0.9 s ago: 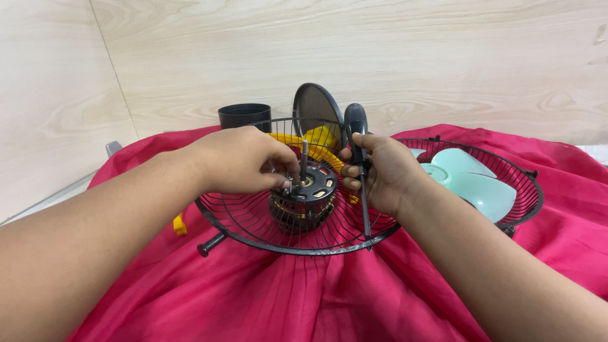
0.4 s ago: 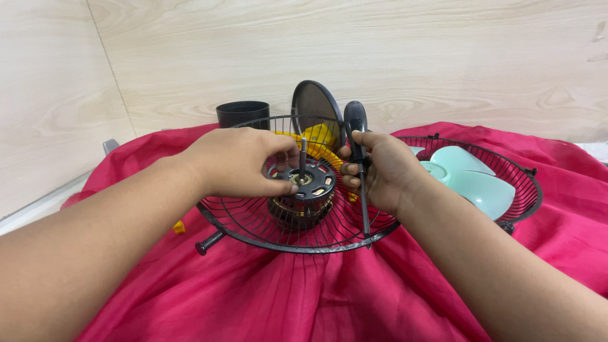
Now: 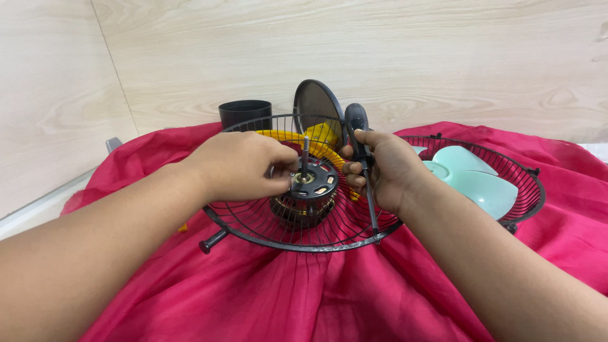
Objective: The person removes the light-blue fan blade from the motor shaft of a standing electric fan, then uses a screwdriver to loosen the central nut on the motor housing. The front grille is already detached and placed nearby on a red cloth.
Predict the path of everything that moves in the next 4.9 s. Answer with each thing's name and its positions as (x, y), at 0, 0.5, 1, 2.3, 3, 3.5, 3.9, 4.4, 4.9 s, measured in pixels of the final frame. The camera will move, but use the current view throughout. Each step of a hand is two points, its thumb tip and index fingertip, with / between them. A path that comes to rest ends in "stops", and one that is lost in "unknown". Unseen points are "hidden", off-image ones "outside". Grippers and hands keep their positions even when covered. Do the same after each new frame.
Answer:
left hand: (286, 183)/(283, 176) (298, 188)/(289, 174) (302, 175)/(287, 174) (293, 182)/(288, 170) (300, 187)/(289, 174) (293, 183)/(277, 173) (291, 186)/(284, 174) (286, 185)/(289, 174) (293, 182)/(285, 171)

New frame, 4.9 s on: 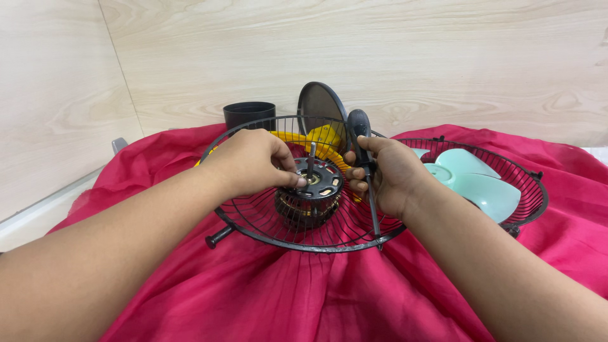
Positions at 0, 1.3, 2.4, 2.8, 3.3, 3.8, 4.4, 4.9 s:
left hand: (297, 186)/(289, 175) (309, 186)/(277, 180) (297, 180)/(293, 177) (306, 181)/(278, 179) (291, 180)/(295, 173) (305, 174)/(285, 177) (299, 182)/(303, 176) (306, 191)/(303, 178)

